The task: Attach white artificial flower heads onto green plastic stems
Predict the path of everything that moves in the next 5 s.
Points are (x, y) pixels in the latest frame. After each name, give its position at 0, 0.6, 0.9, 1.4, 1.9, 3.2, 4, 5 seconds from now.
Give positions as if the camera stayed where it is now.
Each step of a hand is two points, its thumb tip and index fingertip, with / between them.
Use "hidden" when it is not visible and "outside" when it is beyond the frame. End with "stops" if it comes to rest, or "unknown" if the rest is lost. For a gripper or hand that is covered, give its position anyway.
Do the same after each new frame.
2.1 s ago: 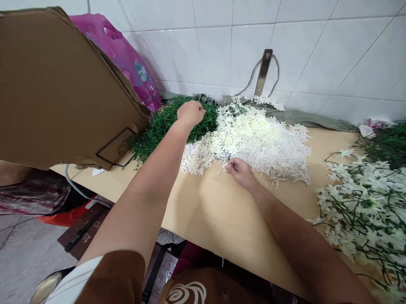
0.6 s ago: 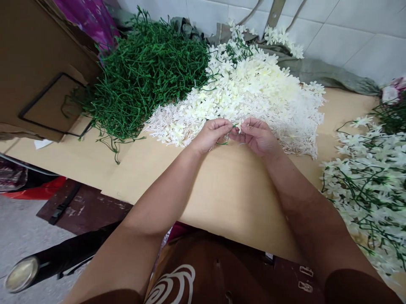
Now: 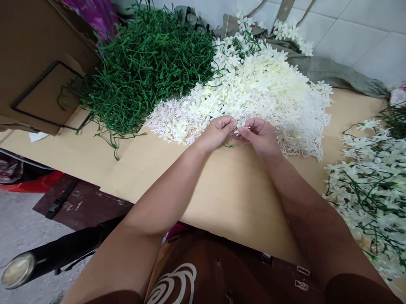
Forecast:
green plastic stem: (225, 143) (231, 145) (228, 146) (233, 145) (226, 147) (225, 145) stops
white artificial flower head: (238, 128) (241, 129) (243, 126) (242, 129) (247, 126) stops
left hand: (247, 120)/(233, 132) (240, 127)/(235, 133) (246, 122)/(235, 134) (245, 125)/(235, 134) (247, 121)/(236, 134) (240, 130)/(238, 126) (241, 131)/(238, 128) (241, 126)/(231, 132)
right hand: (240, 128)/(244, 129) (232, 127)/(242, 129) (239, 125)/(244, 128) (237, 130)/(243, 131) (248, 125)/(249, 126) (240, 126)/(245, 126) (242, 128)/(246, 128) (242, 125)/(247, 127)

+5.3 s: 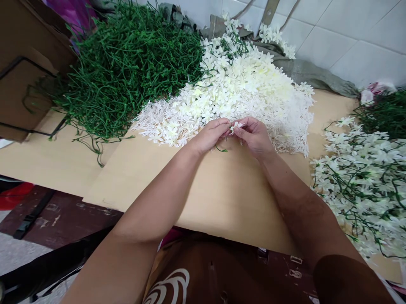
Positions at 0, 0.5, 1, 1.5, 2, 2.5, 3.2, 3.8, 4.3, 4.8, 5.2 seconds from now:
left hand: (232, 127)/(225, 134) (233, 127)/(224, 135) (233, 130)/(222, 137) (234, 131)/(221, 137) (233, 131)/(224, 138) (235, 132)/(227, 140) (240, 125)/(232, 136) (241, 122)/(231, 135) (238, 125)/(227, 136) (237, 129)/(228, 137) (236, 132)/(228, 139)
right hand: (232, 129)/(237, 129) (234, 133)/(235, 130) (238, 134)/(241, 133) (236, 134)/(239, 134) (230, 137)/(238, 134) (231, 139)/(239, 136) (237, 130)/(242, 130) (236, 129)/(241, 130) (232, 134)/(236, 131) (232, 134)/(240, 134) (233, 136)/(241, 136)

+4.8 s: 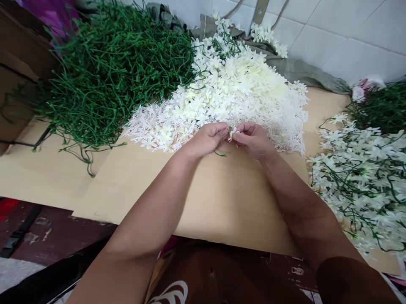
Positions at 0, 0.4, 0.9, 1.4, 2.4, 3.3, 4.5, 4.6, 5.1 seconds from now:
left hand: (233, 130)/(224, 140) (232, 134)/(224, 141) (230, 136)/(224, 143) (227, 139)/(223, 144) (233, 130)/(223, 140) (238, 132)/(223, 143) (230, 136)/(226, 146) (231, 134)/(226, 144) (228, 130)/(224, 140)

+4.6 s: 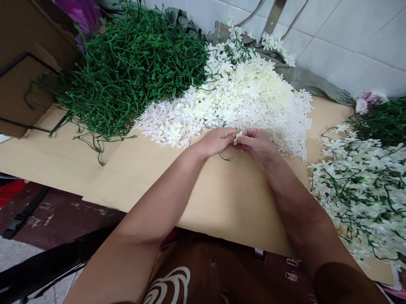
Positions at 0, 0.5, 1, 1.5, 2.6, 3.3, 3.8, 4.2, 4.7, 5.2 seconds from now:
green plastic stem: (221, 155) (218, 152) (220, 152) (221, 153) (255, 164) (220, 181) stops
white artificial flower head: (238, 136) (237, 133) (237, 134) (239, 133) (267, 160) (241, 170) stops
white artificial flower head: hidden hidden hidden hidden hidden hidden hidden (201, 113) (200, 106) (187, 99)
small white plastic stamen: hidden hidden hidden hidden hidden hidden (261, 148) (258, 148) (254, 148) (250, 151)
left hand: (236, 135)/(231, 145) (234, 131)/(230, 140) (242, 130)/(230, 140) (241, 132)/(232, 141) (255, 171)/(247, 175) (209, 155)/(213, 151) (194, 126)/(196, 126) (198, 111)/(202, 108) (199, 105)/(202, 102) (185, 92)/(180, 94)
right hand: (232, 140)/(241, 140) (235, 135)/(241, 136) (235, 135)/(241, 138) (234, 138)/(242, 138) (261, 158)/(270, 163) (247, 150)/(248, 153) (256, 148)/(257, 150) (253, 148)/(257, 149) (250, 150)/(253, 150) (247, 152)/(250, 151)

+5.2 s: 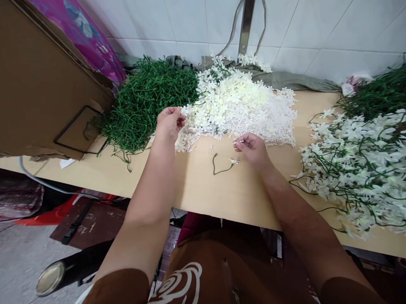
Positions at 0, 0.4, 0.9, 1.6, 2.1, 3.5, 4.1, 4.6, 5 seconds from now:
green plastic stem: (218, 172) (218, 172) (218, 172) (218, 172) (218, 172) (218, 165) (217, 166) (216, 164) (216, 168)
white artificial flower head: (234, 161) (234, 161) (234, 161) (234, 161) (234, 161) (235, 170) (236, 169) (235, 167) (230, 173)
white artificial flower head: (184, 113) (230, 133) (234, 137) (233, 139) (234, 141) (229, 146) (227, 149) stops
left hand: (182, 109)/(178, 110) (232, 128)/(227, 128) (234, 132)/(231, 133) (237, 138)/(232, 135) (236, 140)/(232, 139) (227, 150)/(223, 148) (231, 148)/(224, 151) (225, 150)/(224, 149) (224, 149)/(223, 152)
right hand: (232, 143)/(237, 143) (236, 140)/(239, 139) (236, 137)/(240, 140) (234, 140)/(236, 140) (235, 142)/(238, 141) (229, 148)/(233, 146) (226, 150)/(232, 148) stops

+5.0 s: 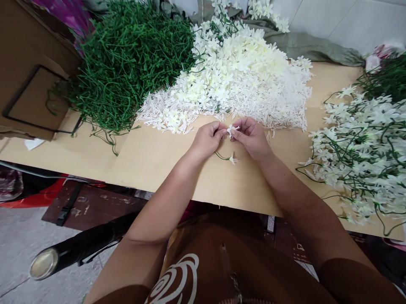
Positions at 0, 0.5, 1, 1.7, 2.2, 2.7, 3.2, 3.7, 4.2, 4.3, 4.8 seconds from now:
green plastic stem: (218, 153) (217, 156) (215, 156) (216, 152) (215, 153) (219, 155) (226, 134) hidden hidden hidden hidden
white artificial flower head: (232, 131) (231, 134) (230, 135) (231, 130) (232, 133) (231, 136) (247, 132) hidden hidden hidden hidden
left hand: (226, 132)/(226, 135) (226, 132)/(225, 136) (227, 134)/(225, 136) (229, 127)/(227, 137) (230, 127)/(225, 137) (229, 133)/(223, 140) (229, 121)/(225, 135) (230, 130)/(230, 137) (231, 130)/(229, 137) (230, 130)/(229, 137) (231, 130)/(233, 131)
right hand: (229, 132)/(235, 128) (227, 137)/(234, 134) (223, 136)/(232, 134) (230, 131)/(235, 131) (228, 135)/(235, 134) (223, 137)/(233, 136) (240, 131)/(252, 134) unknown

